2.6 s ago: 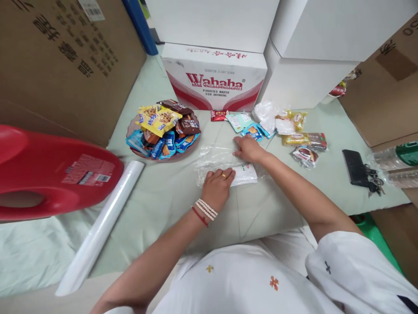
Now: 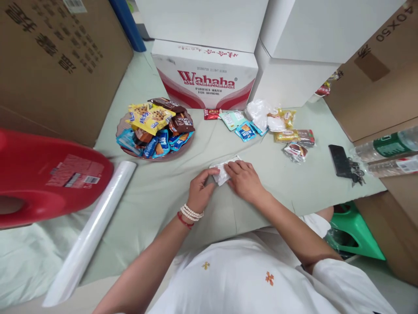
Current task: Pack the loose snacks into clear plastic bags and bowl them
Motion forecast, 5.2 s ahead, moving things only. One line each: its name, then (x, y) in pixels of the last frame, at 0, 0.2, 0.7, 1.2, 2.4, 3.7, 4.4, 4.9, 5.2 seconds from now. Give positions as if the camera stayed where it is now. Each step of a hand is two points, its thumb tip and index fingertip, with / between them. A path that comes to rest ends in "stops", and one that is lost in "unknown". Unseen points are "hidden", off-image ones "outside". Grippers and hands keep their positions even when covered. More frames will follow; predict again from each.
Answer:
white snack packet: (224, 172) (224, 168) (272, 158) (276, 161) stops
left hand: (212, 186)/(220, 174) (209, 184)/(215, 174) (207, 180)/(211, 176) (210, 182)/(215, 180) (232, 185)/(223, 178) (204, 184)/(202, 190) (207, 174)/(211, 181) (209, 188)/(212, 177) (217, 195)/(214, 173)
right hand: (226, 181)/(222, 167) (237, 169)/(229, 160) (279, 153)/(277, 153) (262, 118)/(259, 118) (231, 191)/(230, 193) (236, 179)/(237, 181) (252, 179)/(250, 180) (259, 176)/(258, 179) (273, 175)/(270, 176)

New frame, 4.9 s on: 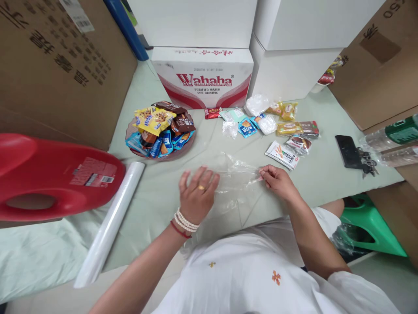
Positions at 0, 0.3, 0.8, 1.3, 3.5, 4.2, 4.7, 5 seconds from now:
blue biscuit packet: (248, 127) (248, 127) (248, 127) (244, 131) (272, 114) (267, 124) (254, 135) (247, 133)
blue biscuit packet: (254, 122) (254, 122) (254, 122) (254, 122) (254, 122) (254, 122) (248, 135) (238, 134)
left hand: (212, 184)/(214, 173) (221, 190)/(217, 169) (215, 193)/(209, 171) (215, 192)/(209, 171) (213, 191)/(210, 173) (212, 191)/(210, 175) unknown
right hand: (260, 171)/(260, 173) (275, 169)/(273, 170) (262, 138)/(263, 141) (242, 132)/(249, 125) (270, 118)/(271, 118) (268, 126)/(263, 124) (258, 132)/(257, 132) (258, 136)/(252, 126)

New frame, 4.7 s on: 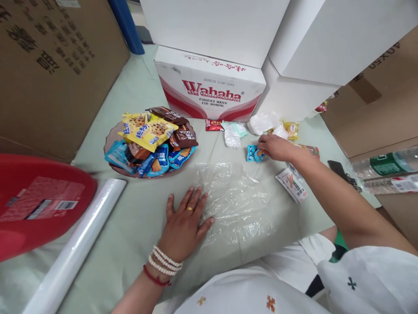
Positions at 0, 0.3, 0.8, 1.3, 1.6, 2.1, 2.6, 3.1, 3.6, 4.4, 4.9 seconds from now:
clear plastic wrap sheet: (232, 201) (232, 201) (232, 201) (232, 201) (232, 201) (232, 201) (226, 196) (215, 188) (226, 183) (227, 195) (225, 193)
blue biscuit packet: (257, 154) (251, 153) (247, 153) (269, 168) (232, 206) (240, 209) (240, 209) (240, 209) (238, 197) (230, 200) (227, 198)
blue biscuit packet: (251, 154) (242, 151) (240, 151) (260, 163) (224, 203) (227, 196) (227, 196) (227, 196) hidden hidden hidden
right hand: (260, 151)/(258, 151) (261, 156)/(256, 144) (249, 155)/(244, 148) (267, 170)/(263, 148) (230, 207)/(227, 206) (256, 224)/(243, 200) (263, 207)/(259, 207) (244, 180)/(242, 179) (261, 173)/(261, 177) (237, 206)/(223, 203) (235, 211)/(219, 204)

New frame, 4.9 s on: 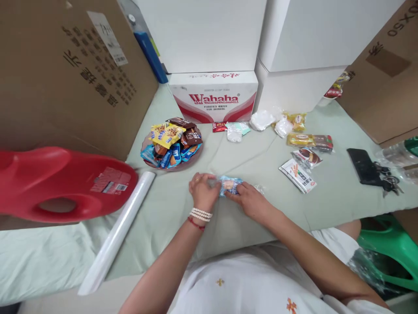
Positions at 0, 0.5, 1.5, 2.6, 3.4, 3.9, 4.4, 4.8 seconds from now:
clear plastic wrap sheet: (232, 186) (239, 188) (219, 185) hidden hidden hidden hidden hidden
blue biscuit packet: (229, 187) (235, 188) (220, 186) (278, 144) stops
pink plastic bowl: (172, 153) (172, 153) (172, 153) (172, 153) (224, 139) (239, 165) (254, 191) (266, 211)
pile of assorted snack packets: (172, 142) (172, 142) (172, 142) (172, 142) (219, 140) (215, 143) (212, 145) (212, 145)
left hand: (217, 182)/(213, 179) (239, 202)/(246, 196) (216, 192)/(210, 186) (197, 171)/(193, 160) (202, 136)/(200, 141) unknown
right hand: (238, 199)/(224, 193) (249, 209)/(243, 210) (227, 184)/(225, 183) (288, 144)/(287, 141) (307, 195)/(303, 192) (301, 205)/(295, 201) (327, 155)/(325, 162) (301, 154)/(306, 155)

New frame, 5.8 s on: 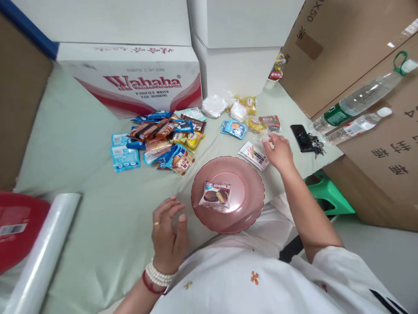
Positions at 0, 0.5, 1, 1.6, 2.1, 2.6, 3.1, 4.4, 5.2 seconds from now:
white snack packet: (253, 155) (262, 146) (215, 178) (220, 175) stops
blue biscuit packet: (234, 129) (234, 129) (234, 129) (232, 130) (237, 141) (229, 213) (231, 204) stops
yellow cake packet: (255, 126) (255, 126) (255, 126) (255, 126) (255, 126) (255, 126) (255, 127) (215, 155) (223, 180)
left hand: (182, 216)/(186, 207) (208, 199)/(194, 182) (207, 207)/(210, 196) (175, 219)/(180, 217) (180, 216)/(177, 205) (195, 201)/(196, 177) (195, 200)/(190, 190) (212, 161)/(210, 153) (216, 194)/(227, 184)
right hand: (260, 144)/(262, 141) (262, 147)/(262, 147) (218, 177)/(216, 174) (232, 130)/(235, 124) (237, 145)/(235, 142) (227, 207)/(223, 204) (259, 117)/(265, 122) (230, 166)/(216, 149) (235, 161)/(231, 156)

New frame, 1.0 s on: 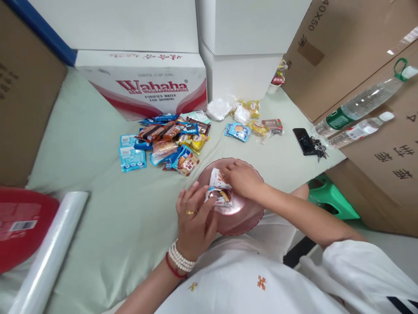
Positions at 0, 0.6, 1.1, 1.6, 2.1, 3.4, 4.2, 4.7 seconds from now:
blue biscuit packet: (238, 132) (236, 133) (242, 143) (233, 215) (236, 205) stops
yellow cake packet: (259, 128) (259, 128) (259, 128) (259, 128) (258, 131) (221, 156) (228, 182) (229, 182)
left hand: (213, 208)/(216, 196) (181, 219)/(185, 217) (186, 216)/(183, 205) (200, 202)/(201, 178) (201, 200)/(195, 190) (219, 162)/(217, 154) (221, 195)/(232, 185) (223, 194)/(230, 183)
right hand: (222, 178)/(221, 176) (236, 133)/(239, 128) (242, 148)/(241, 144) (231, 208)/(227, 206) (263, 121)/(268, 126) (236, 167)/(222, 150) (240, 163)/(236, 158) (266, 123)/(268, 125)

